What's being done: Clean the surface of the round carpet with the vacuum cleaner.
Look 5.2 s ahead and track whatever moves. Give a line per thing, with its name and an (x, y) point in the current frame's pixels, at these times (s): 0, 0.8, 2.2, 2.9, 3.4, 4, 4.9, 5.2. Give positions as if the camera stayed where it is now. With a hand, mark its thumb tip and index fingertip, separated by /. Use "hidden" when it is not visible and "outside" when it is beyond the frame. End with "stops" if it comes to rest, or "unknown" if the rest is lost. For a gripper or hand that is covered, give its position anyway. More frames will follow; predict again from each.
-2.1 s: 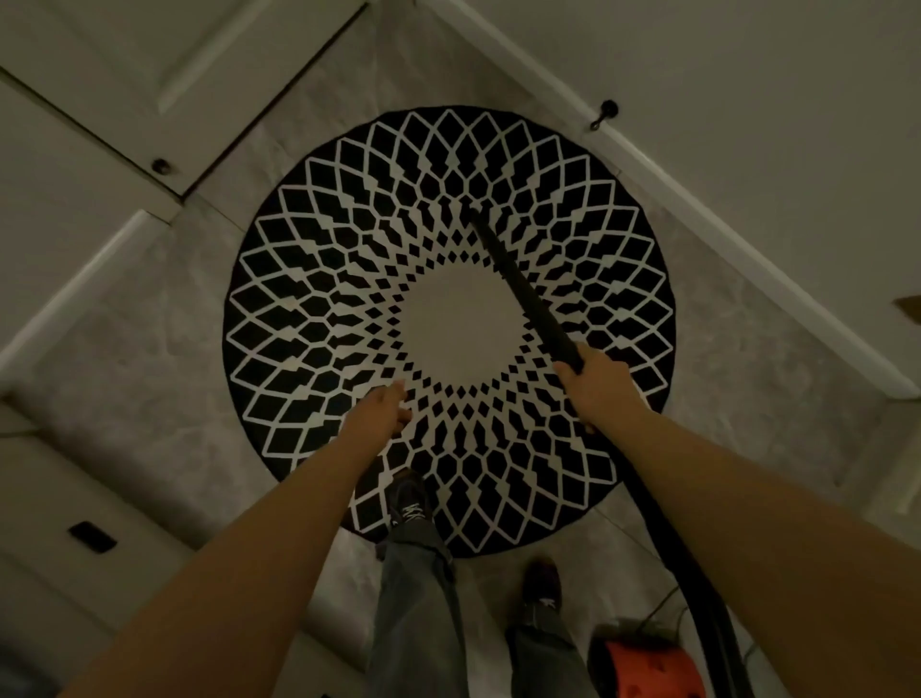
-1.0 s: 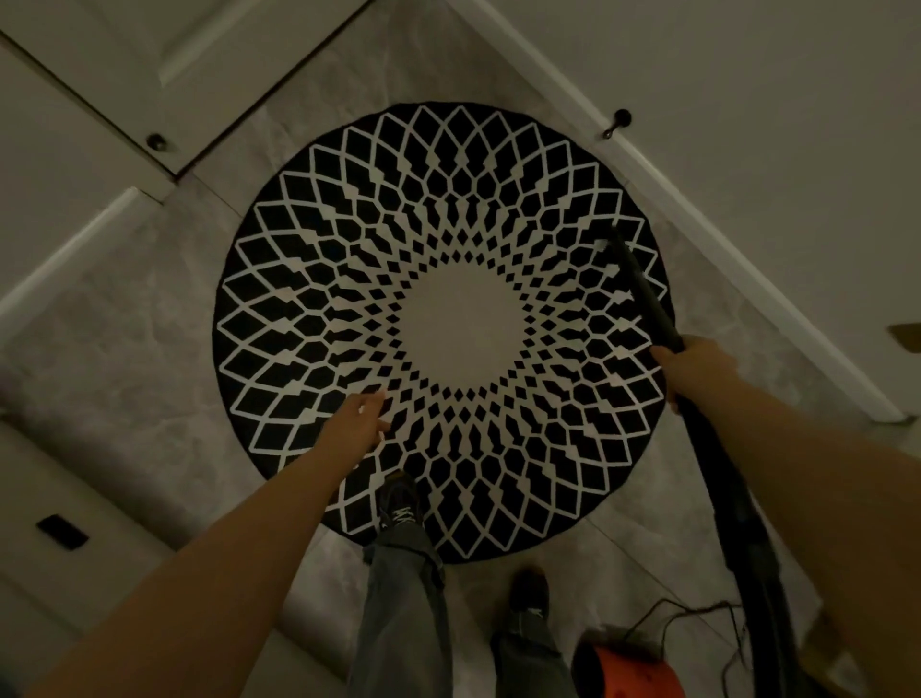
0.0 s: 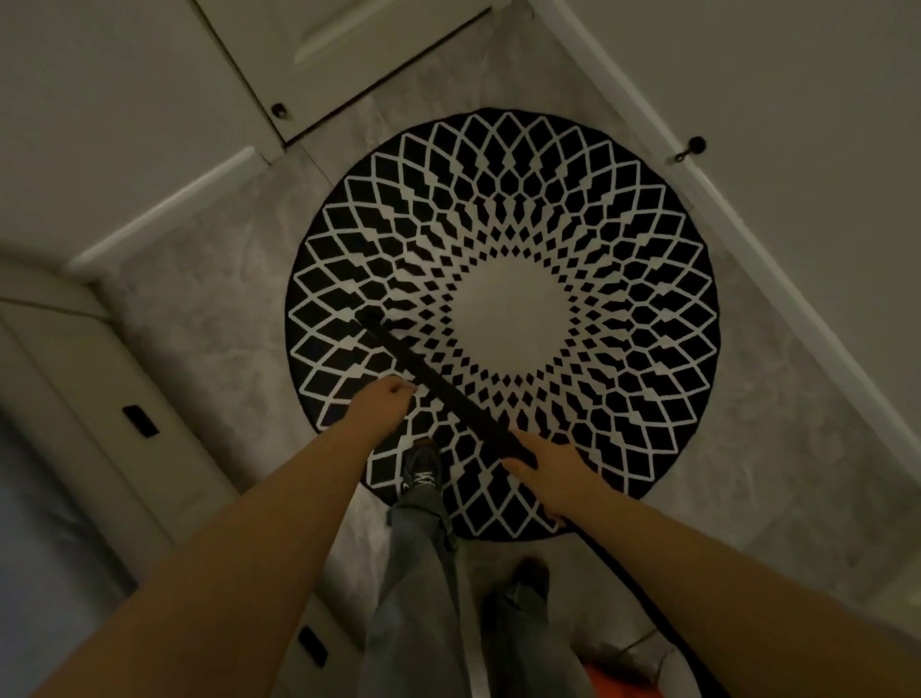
black vacuum hose with wand: (504, 443) (551, 578) (600, 566) (674, 549) (771, 529) (704, 527) (614, 574) (583, 668)
left hand: (408, 389)/(418, 389) (414, 611)/(428, 594) (425, 594)/(423, 582) (535, 530)/(539, 550) (555, 502)/(572, 523) (588, 501)/(605, 529) (491, 570)/(507, 553) (434, 595)/(439, 570)
right hand: (506, 453)/(510, 424) (553, 595)/(551, 574) (599, 587)/(601, 568) (679, 568)/(671, 539) (776, 546)/(768, 528) (709, 546)/(700, 516) (616, 595)/(612, 546) (591, 688)/(576, 632)

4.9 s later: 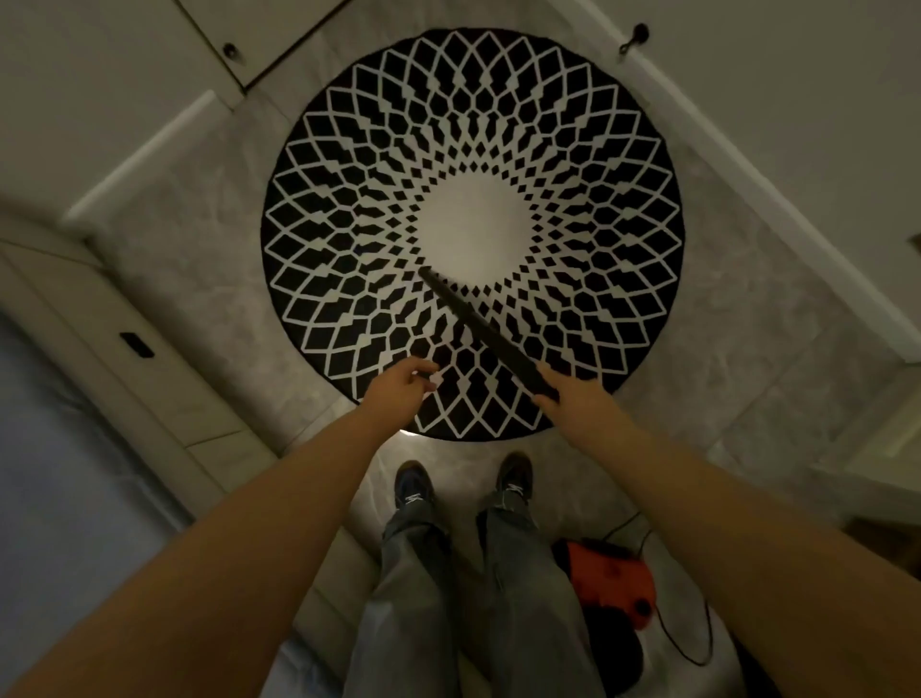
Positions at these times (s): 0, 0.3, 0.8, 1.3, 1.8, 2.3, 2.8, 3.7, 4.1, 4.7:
black vacuum hose with wand: (535, 380) (512, 461) (606, 417) (601, 512) (709, 490) (725, 470) (655, 465) (499, 433) (653, 417) (554, 515)
left hand: (419, 377)/(437, 370) (372, 405)/(380, 393) (381, 419)/(390, 406) (429, 425)/(437, 428) (497, 436)/(500, 433) (557, 438)/(556, 426) (551, 443)/(548, 430) (428, 454)/(430, 437) (416, 462)/(417, 444) (447, 475)/(448, 457)
right hand: (536, 394)/(535, 360) (517, 471)/(507, 437) (605, 431)/(608, 404) (598, 532)/(593, 507) (705, 507)/(709, 494) (728, 481)/(728, 473) (660, 493)/(656, 490) (506, 454)/(503, 426) (660, 434)/(666, 428) (564, 540)/(559, 514)

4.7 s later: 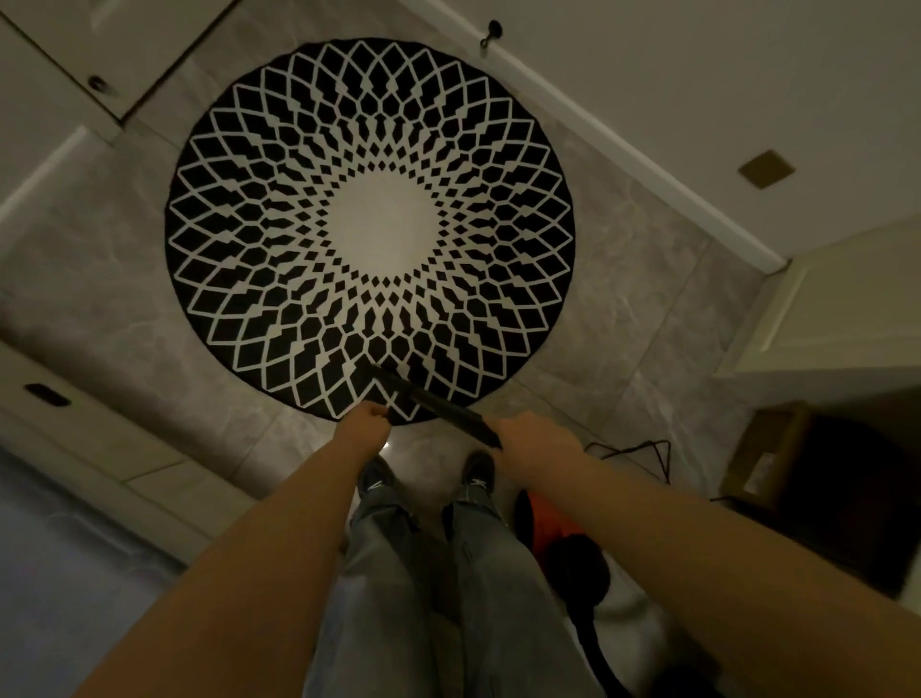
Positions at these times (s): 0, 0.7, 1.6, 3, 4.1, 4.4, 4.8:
black vacuum hose with wand: (481, 430) (504, 445) (551, 430) (596, 444) (648, 513) (634, 517) (621, 525)
left hand: (385, 424)/(385, 411) (390, 426)/(388, 413) (452, 379)/(454, 367) (477, 374)/(477, 356) (507, 412)/(510, 392) (504, 409)/(507, 389) (486, 404)/(489, 385)
right hand: (492, 447)/(486, 430) (515, 462)/(509, 452) (566, 452)/(562, 443) (611, 472)/(612, 461) (659, 544)/(662, 536) (651, 544)/(653, 533) (627, 559)/(638, 536)

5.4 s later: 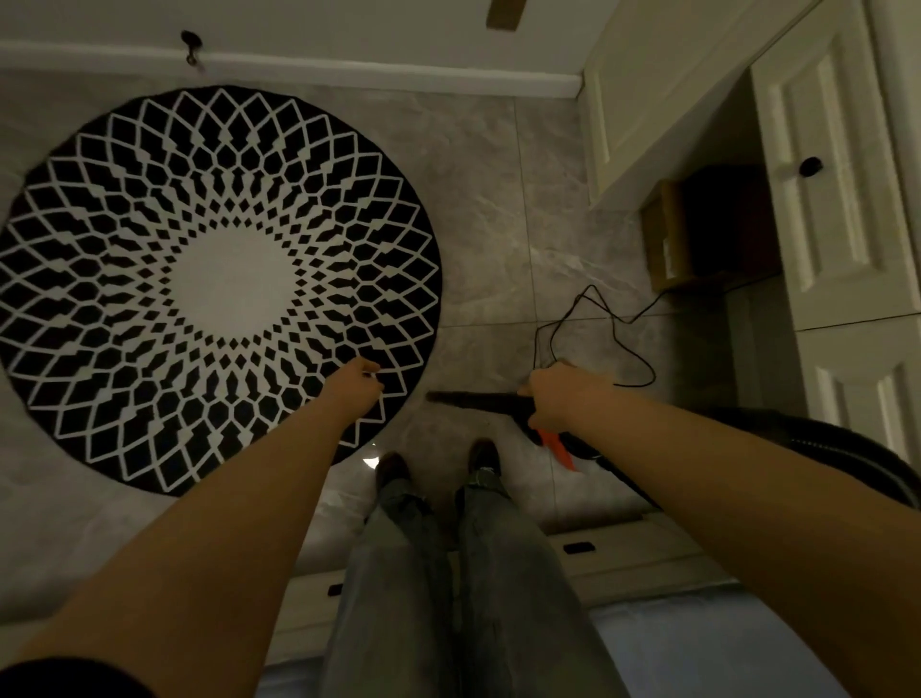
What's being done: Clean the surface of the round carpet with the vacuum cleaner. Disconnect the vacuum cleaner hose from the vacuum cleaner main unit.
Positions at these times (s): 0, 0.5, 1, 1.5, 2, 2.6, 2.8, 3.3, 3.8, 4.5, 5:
black vacuum hose with wand: (518, 406) (502, 400) (545, 343) (624, 367) (617, 309) (631, 309) (640, 285) (634, 303) (621, 308) stops
left hand: (379, 380)/(375, 362) (361, 393)/(358, 376) (376, 408)/(373, 392) (442, 401)/(439, 378) (502, 370)/(492, 330) (546, 349)/(547, 333) (551, 340)/(546, 323) (544, 336)/(544, 316) stops
right hand: (536, 416)/(541, 404) (520, 415)/(524, 404) (557, 360)/(565, 342) (550, 363)/(551, 357) (545, 327)/(550, 321) (578, 389)/(567, 385) (614, 410)/(613, 409) (594, 403)/(589, 384) (576, 391)/(582, 384) (582, 387)/(581, 385) (574, 373)/(572, 355)

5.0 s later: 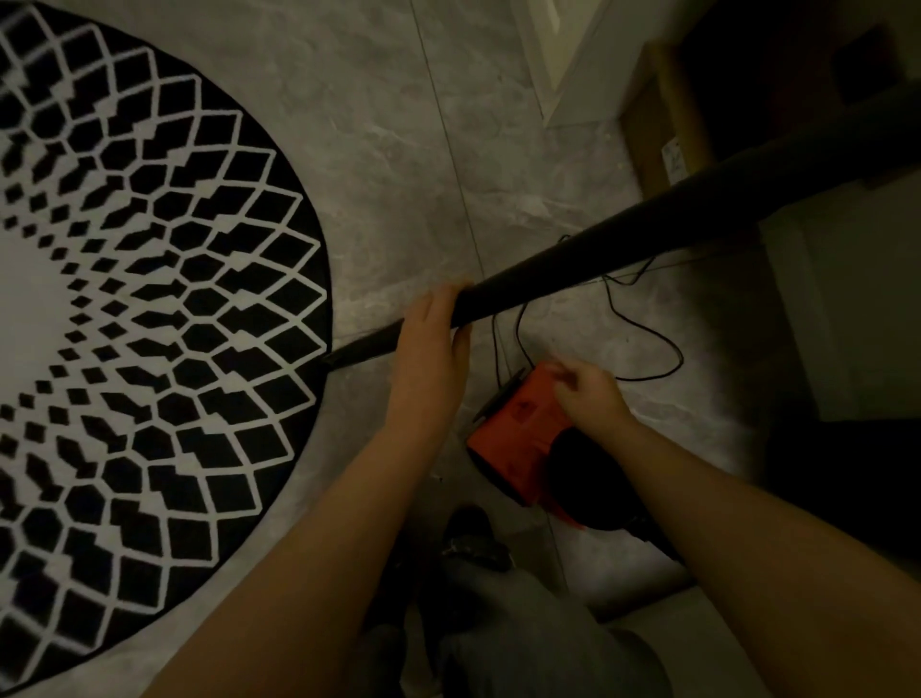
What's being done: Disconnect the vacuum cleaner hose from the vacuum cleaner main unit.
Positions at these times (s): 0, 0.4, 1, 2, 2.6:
black vacuum hose with wand: (633, 236) (664, 206) (908, 281) outside outside
left hand: (469, 320)/(472, 287) (447, 340)/(451, 286) (595, 442)/(608, 353) (666, 384)/(648, 330) (697, 369)/(675, 298)
right hand: (559, 383)/(551, 350) (470, 312)/(491, 261) (678, 370)/(679, 349) (756, 262)/(766, 242) (734, 260)/(763, 220)

